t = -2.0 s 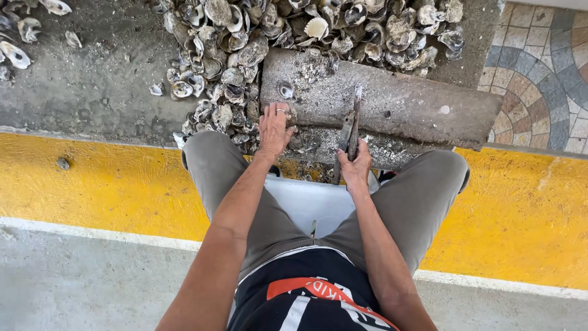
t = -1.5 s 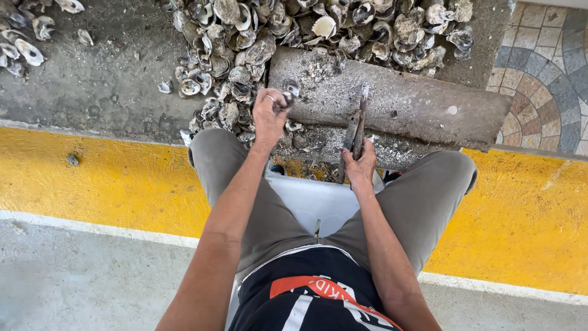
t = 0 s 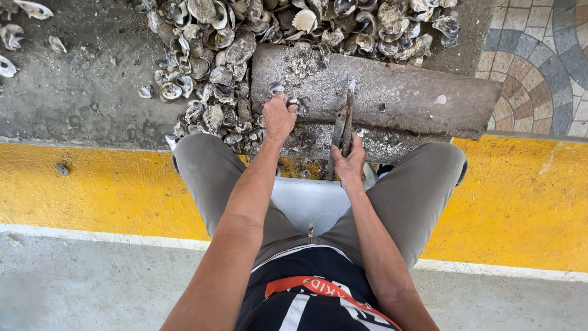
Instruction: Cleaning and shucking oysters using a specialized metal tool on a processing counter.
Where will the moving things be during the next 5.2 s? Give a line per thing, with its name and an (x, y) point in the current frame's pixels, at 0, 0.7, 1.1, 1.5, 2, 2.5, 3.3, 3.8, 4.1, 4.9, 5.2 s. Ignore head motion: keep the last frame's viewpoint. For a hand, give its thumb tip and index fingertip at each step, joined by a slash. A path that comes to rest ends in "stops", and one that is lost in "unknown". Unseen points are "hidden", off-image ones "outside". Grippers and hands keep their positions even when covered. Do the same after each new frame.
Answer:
small hammer with metal head and brown handle: (348, 118) (354, 119) (343, 111) (357, 116) (352, 115) (344, 112) (335, 110) (344, 103) (341, 99) (337, 109) (337, 101)
gray oyster pick with spike: (336, 140) (341, 141) (326, 133) (297, 108) (305, 107) (307, 109) (306, 111) (306, 114) (305, 110) (315, 114) (328, 134)
dark oyster shell: (298, 105) (312, 94) stops
left hand: (295, 105)/(288, 103) (303, 116)/(303, 110) (324, 165)/(318, 139) (292, 123)/(300, 125) (298, 123)/(302, 128) (299, 125)/(300, 125) (296, 126)/(293, 122) (297, 122)/(291, 117) (297, 125)/(292, 122) (310, 132)/(306, 127) (317, 136)/(314, 124)
right hand: (332, 147)/(342, 137) (335, 148)/(345, 137) (321, 149)/(337, 135) (342, 144)/(345, 138) (338, 144)/(342, 136) (339, 142)/(344, 130) (341, 141)/(347, 116) (352, 141)/(359, 119) (346, 138)/(354, 116) (326, 135)/(338, 121) (328, 133)/(341, 116)

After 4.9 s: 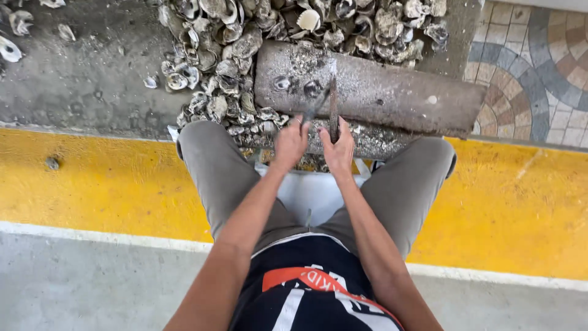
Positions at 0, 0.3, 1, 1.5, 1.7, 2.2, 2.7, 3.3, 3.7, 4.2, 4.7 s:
small hammer with metal head and brown handle: (334, 105) (334, 98) (333, 98) (351, 99) (348, 101) (328, 110) (337, 118) (335, 114) (337, 114) (340, 115) (348, 110)
gray oyster pick with spike: (312, 110) (325, 129) (320, 133) (334, 134) (330, 136) (321, 144) (328, 149) (326, 147) (328, 144) (329, 147) (333, 138)
dark oyster shell: (312, 89) (312, 89) (303, 95) (297, 81) (292, 87) (290, 118) (136, 24) hidden hidden hidden hidden
gray oyster shell with pale rim: hidden hidden hidden hidden hidden hidden hidden hidden hidden (249, 57) (304, 87)
left hand: (308, 127)/(303, 123) (313, 132)/(311, 120) (303, 96)/(302, 87) (298, 90)/(294, 68) (293, 92)/(290, 79) (297, 118)/(296, 113) (145, 16)/(141, 12) (230, 75)/(218, 60) (220, 60)/(214, 39) (237, 58)/(236, 43) (296, 99)/(282, 79)
right hand: (322, 129)/(334, 116) (324, 127)/(337, 112) (320, 135)/(331, 118) (333, 138)/(344, 121) (330, 138)/(342, 122) (321, 143)/(330, 127) (329, 145)/(335, 134) (327, 142)/(334, 129) (328, 140)/(335, 128) (330, 143)/(337, 130) (333, 139)/(344, 126)

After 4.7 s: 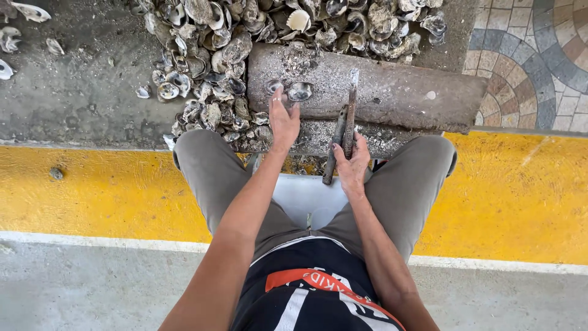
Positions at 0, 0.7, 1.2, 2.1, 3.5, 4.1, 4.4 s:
small hammer with metal head and brown handle: (351, 115) (328, 121) (330, 121) (331, 122) (349, 99) (352, 87) (338, 92)
gray oyster pick with spike: (335, 144) (291, 113) (297, 108) (301, 106) (306, 99) stops
left hand: (296, 105)/(281, 85) (285, 123)/(295, 127) (292, 115)/(301, 120) (299, 109)/(304, 116) (304, 106)/(297, 103) (297, 106)/(290, 101) (298, 110)/(292, 113)
right hand: (336, 146)/(347, 132) (329, 147)/(329, 137) (329, 148)/(329, 138) (331, 147)/(330, 138) (351, 133)/(359, 113) (348, 124)/(361, 104) (347, 127)/(353, 105)

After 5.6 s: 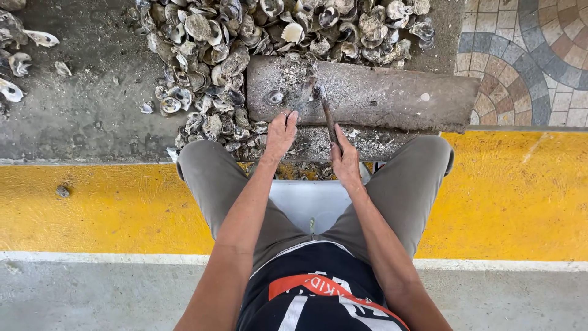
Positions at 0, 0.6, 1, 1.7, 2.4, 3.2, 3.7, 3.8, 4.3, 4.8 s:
small hammer with metal head and brown handle: (328, 118) (327, 96) (325, 70) (328, 76) (329, 76) (336, 111) (316, 109) (317, 109) (310, 121) (333, 115)
gray oyster pick with spike: (300, 105) (305, 104) (305, 103) (304, 104) (301, 106) (286, 113) (279, 116) (275, 110) (286, 98) (315, 120)
gray oyster shell with pale rim: (304, 96) (304, 96) (304, 96) (304, 96) (304, 96) (291, 99) (285, 95) (281, 95) (288, 98) (285, 94)
left hand: (296, 113)/(298, 119) (301, 115)/(295, 114) (302, 116)/(295, 112) (301, 117)/(294, 112) (300, 115)/(292, 112) (281, 114)/(290, 132) (270, 116)/(284, 133) (273, 113)/(285, 127) (286, 112)/(285, 113) (314, 138)/(316, 131)
right hand: (334, 146)/(338, 123) (337, 130)/(339, 106) (340, 112)/(342, 86) (343, 114)/(344, 87) (344, 115)/(345, 90) (335, 141)/(342, 117) (324, 144)/(326, 117) (326, 143)/(329, 116) (320, 148)/(319, 124) (318, 144)/(326, 139)

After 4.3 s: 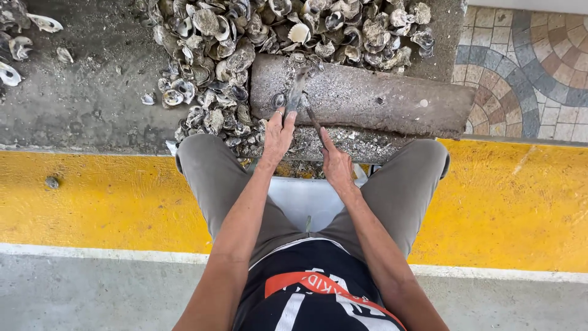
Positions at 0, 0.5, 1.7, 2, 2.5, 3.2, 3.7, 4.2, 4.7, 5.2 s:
small hammer with metal head and brown handle: (315, 123) (339, 118) (340, 120) (339, 120) (342, 119) (332, 110) (329, 109) (325, 107) (322, 108) (331, 93)
gray oyster pick with spike: (293, 99) (320, 122) (332, 129) (330, 130) (333, 130) (324, 119) (322, 119) (317, 117) (313, 120) (307, 114)
gray oyster shell with pale rim: (296, 99) (291, 96) (300, 88) (293, 92) (303, 93) stops
left hand: (293, 113)/(291, 114) (318, 140)/(320, 133) (304, 89)/(294, 90) (291, 102)/(289, 93) (298, 94)/(294, 97) (299, 97)/(296, 100) (300, 98)/(297, 101) (299, 99)/(296, 99) (313, 132)/(317, 136) (304, 127)/(311, 137)
right hand: (324, 151)/(325, 126) (323, 146)/(331, 141) (325, 145)/(332, 143) (324, 145)/(332, 143) (326, 143)/(334, 142) (319, 136)/(327, 133) (317, 136)/(324, 128) (316, 137)/(326, 128) (313, 136)/(323, 128) (337, 128)/(344, 106)

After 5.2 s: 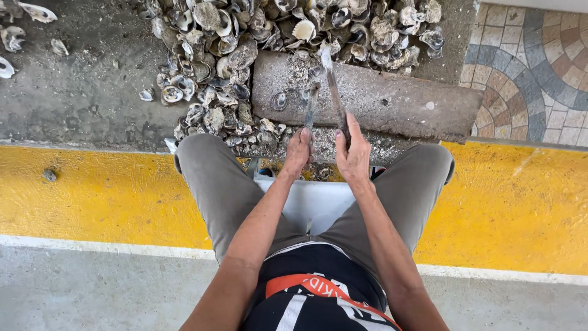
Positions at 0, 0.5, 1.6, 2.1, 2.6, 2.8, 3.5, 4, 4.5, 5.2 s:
small hammer with metal head and brown handle: (335, 96) (336, 83) (334, 105) (320, 118) (347, 123) (342, 121) stops
gray oyster pick with spike: (309, 114) (307, 112) (321, 132) (314, 139) (336, 142) stops
gray oyster shell with pale rim: (308, 97) (308, 97) (309, 105) (288, 103) (133, 36) hidden hidden hidden hidden hidden
rough white and brown oyster shell: hidden hidden hidden hidden hidden hidden (236, 89) (250, 82) (258, 82) (243, 85)
left hand: (306, 128)/(313, 138) (301, 125)/(309, 137) (311, 108)/(304, 96) (287, 104)/(291, 106) (123, 47)/(145, 38) (137, 34)/(131, 27) (229, 103)/(223, 100) (233, 87)/(235, 78) (203, 95)/(204, 88) (245, 97)/(245, 77)
right hand: (340, 132)/(349, 110) (342, 121)/(351, 102) (320, 140)/(330, 121) (314, 151)/(326, 127) (335, 147)/(344, 132) (331, 147)/(342, 130) stops

